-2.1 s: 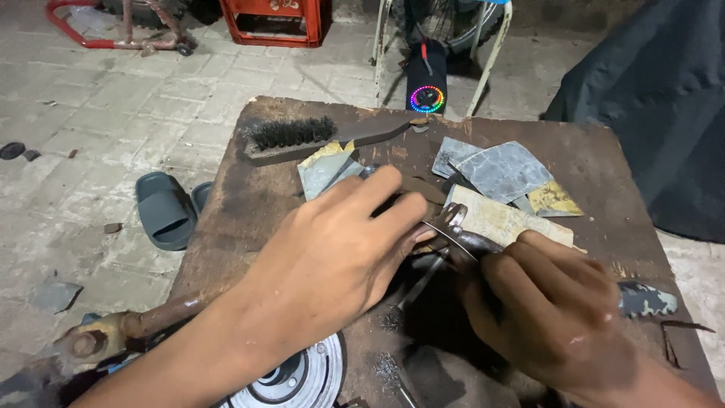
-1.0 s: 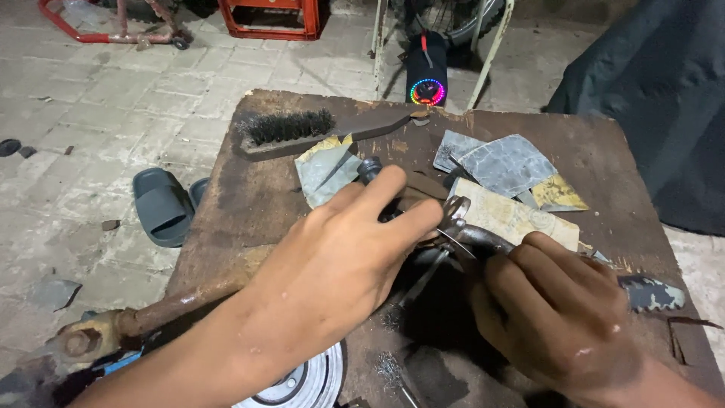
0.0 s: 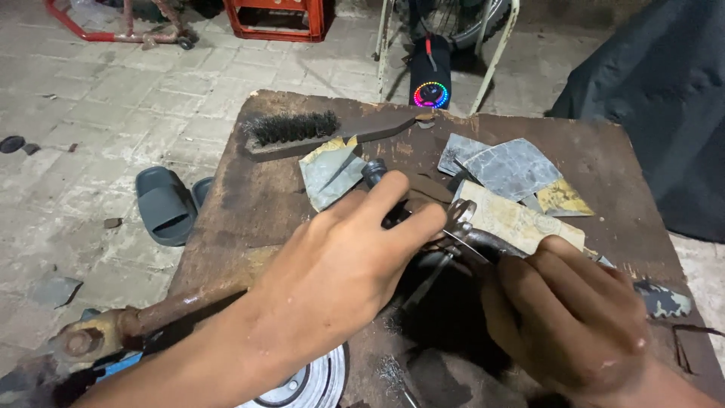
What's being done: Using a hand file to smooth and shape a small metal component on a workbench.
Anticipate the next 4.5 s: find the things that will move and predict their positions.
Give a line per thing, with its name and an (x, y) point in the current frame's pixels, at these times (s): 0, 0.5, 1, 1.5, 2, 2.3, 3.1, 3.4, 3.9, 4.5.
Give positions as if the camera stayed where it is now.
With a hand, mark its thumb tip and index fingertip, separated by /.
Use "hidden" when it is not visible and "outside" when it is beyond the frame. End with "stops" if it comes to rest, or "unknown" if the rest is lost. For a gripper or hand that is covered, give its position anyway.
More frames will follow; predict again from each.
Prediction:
flat metal hand file: (476, 252) (457, 256) (468, 254) (471, 254) (470, 243) (617, 192) (528, 209) (511, 228) (508, 237) (521, 243)
left hand: (391, 242)/(422, 230) (364, 254)/(401, 242) (381, 249)/(415, 232) (380, 252)/(425, 225) (434, 243)/(438, 197) (453, 275)/(484, 225) (459, 291)/(450, 251) (458, 297)/(407, 286) (458, 291)/(489, 190) (454, 275)/(487, 211)
right hand: (494, 257)/(511, 284) (470, 267)/(491, 295) (491, 268)/(500, 281) (495, 268)/(513, 294) (491, 264)/(502, 271) (628, 227)/(620, 214) (555, 242)/(555, 213) (540, 262)/(513, 209) (537, 264)/(502, 209) (557, 263)/(508, 216)

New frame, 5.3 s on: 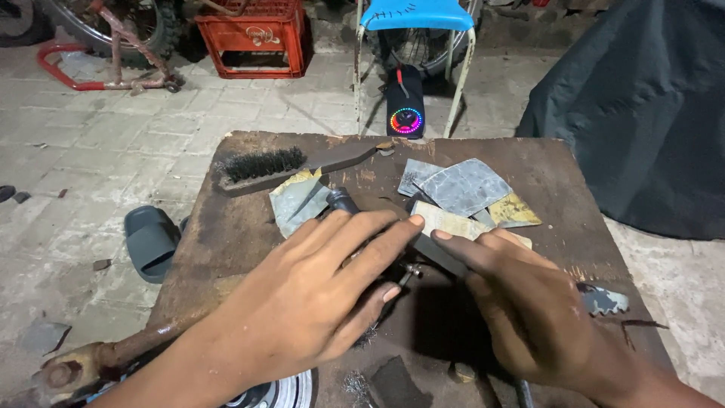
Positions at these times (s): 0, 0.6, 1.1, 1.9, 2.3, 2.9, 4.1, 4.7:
flat metal hand file: (442, 255) (431, 253) (439, 258) (434, 255) (437, 261) (429, 247) (427, 264) (429, 254)
left hand: (392, 289)/(413, 226) (397, 292)/(399, 231) (396, 299)/(406, 230) (395, 297)/(408, 241) (382, 287)/(416, 244) (357, 248)/(379, 232) (358, 259)/(373, 245) (371, 263)/(397, 229)
right hand: (474, 283)/(444, 233) (457, 285)/(429, 240) (473, 286)/(443, 248) (457, 277)/(438, 250) (469, 273)/(444, 259) (456, 263)/(442, 243) (464, 280)/(451, 276) (451, 272)/(445, 264)

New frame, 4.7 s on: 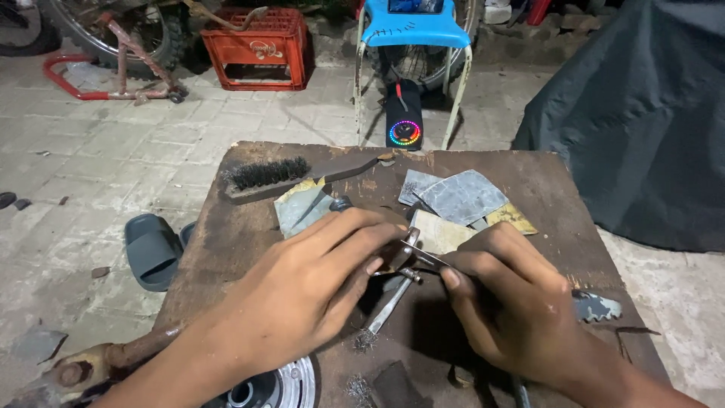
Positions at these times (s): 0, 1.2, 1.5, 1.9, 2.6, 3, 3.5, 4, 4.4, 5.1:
flat metal hand file: (432, 257) (429, 272) (428, 255) (441, 261) (439, 259) (441, 253) (430, 270) (426, 253) (436, 250) (426, 257)
left hand: (378, 264)/(401, 233) (390, 289)/(410, 241) (389, 282)/(400, 225) (391, 287)/(403, 238) (393, 288)/(405, 240) (389, 285)/(400, 224) (391, 295)/(402, 247) (392, 286)/(402, 220) stops
right hand: (452, 275)/(447, 267) (468, 292)/(455, 278) (454, 274)/(449, 262) (468, 281)/(455, 266) (468, 277)/(453, 267) (476, 272)/(465, 266) (474, 286)/(458, 279) (460, 273)/(451, 261) (477, 273)/(463, 259) (472, 281)/(459, 266)

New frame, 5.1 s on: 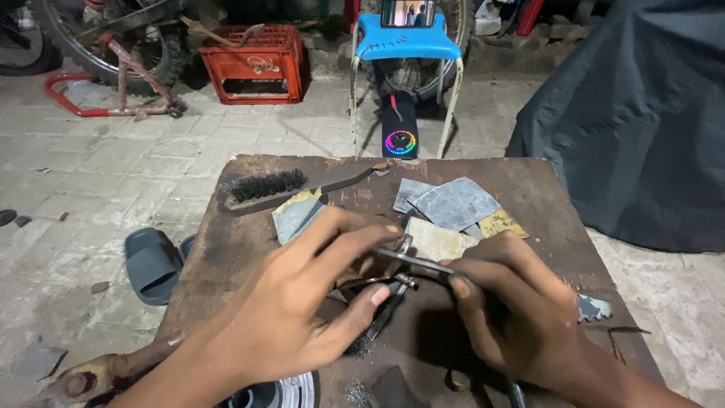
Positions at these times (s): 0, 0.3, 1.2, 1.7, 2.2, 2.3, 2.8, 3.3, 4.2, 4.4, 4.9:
flat metal hand file: (417, 262) (415, 247) (416, 256) (418, 258) (425, 249) (418, 253) (430, 262) (421, 258) (416, 258) (418, 260) (421, 249)
left hand: (383, 291)/(391, 233) (376, 274)/(379, 215) (385, 285)/(390, 229) (386, 291)/(392, 231) (387, 287)/(392, 225) (387, 289)/(391, 228) (389, 292)/(396, 238) (384, 287)/(393, 235) (385, 287)/(390, 233) (386, 283)/(392, 239) (379, 278)/(380, 225)
right hand: (462, 284)/(449, 270) (455, 268)/(449, 259) (452, 275)/(443, 263) (461, 278)/(448, 262) (458, 263)/(453, 251) (454, 268)/(445, 258) (460, 279)/(447, 266) (452, 276)/(443, 261) (457, 274)/(448, 263) (458, 278)/(446, 266) (461, 269)/(457, 259)

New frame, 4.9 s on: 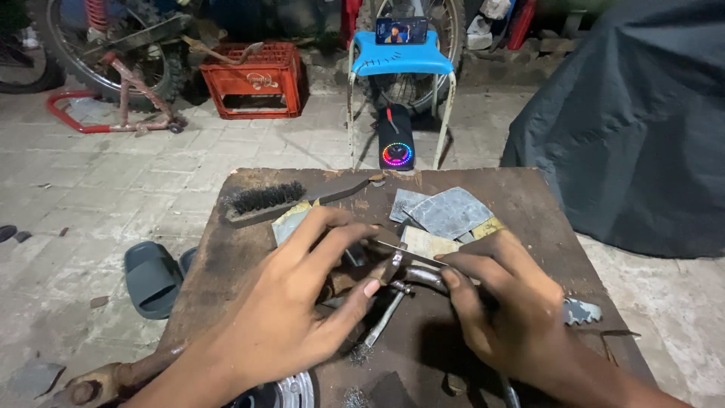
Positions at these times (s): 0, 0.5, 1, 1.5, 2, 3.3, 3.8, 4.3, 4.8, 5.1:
flat metal hand file: (413, 254) (422, 268) (409, 261) (408, 272) (418, 261) (413, 259) (410, 261) (410, 253) (413, 254) (405, 260)
left hand: (374, 282)/(374, 231) (379, 296)/(382, 252) (377, 285)/(380, 238) (378, 290)/(380, 252) (379, 288)/(381, 250) (373, 280)/(371, 243) (374, 277)/(356, 266) (377, 282)/(375, 238) (378, 282)/(371, 239) (375, 280)/(352, 269)
right hand: (452, 273)/(448, 264) (459, 283)/(444, 265) (450, 277)/(439, 267) (457, 288)/(444, 277) (459, 277)/(445, 265) (456, 279)/(451, 265) (452, 279)/(440, 270) (445, 270)/(443, 266) (459, 274)/(451, 261) (448, 275)/(438, 268)

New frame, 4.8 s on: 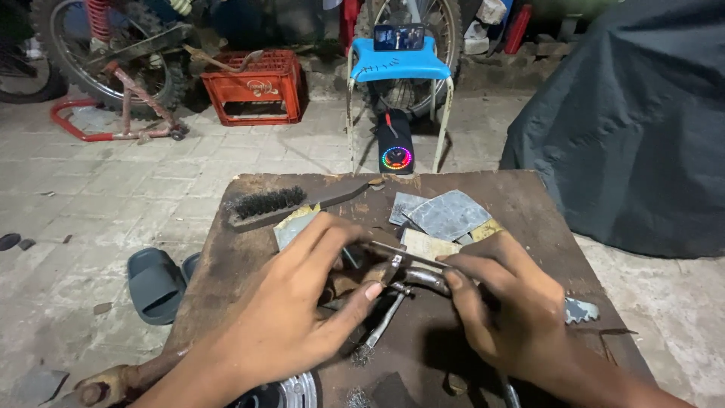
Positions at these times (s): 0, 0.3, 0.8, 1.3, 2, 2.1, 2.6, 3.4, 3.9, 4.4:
flat metal hand file: (411, 256) (403, 262) (405, 264) (407, 271) (409, 261) (409, 261) (410, 256) (413, 257) (411, 260) (410, 252)
left hand: (376, 284)/(370, 242) (374, 281)/(352, 272) (378, 286)/(363, 257) (376, 284)/(364, 274) (375, 281)/(367, 257) (376, 281)/(367, 254) (378, 285)/(370, 246) (377, 283)/(375, 245) (377, 286)/(364, 262) (383, 288)/(374, 244)
right hand: (456, 275)/(448, 263) (445, 276)/(436, 269) (451, 272)/(442, 263) (452, 285)/(442, 277) (451, 275)/(442, 271) (452, 275)/(443, 271) (446, 268)/(444, 263) (454, 273)/(448, 266) (450, 275)/(446, 273) (445, 267)/(444, 264)

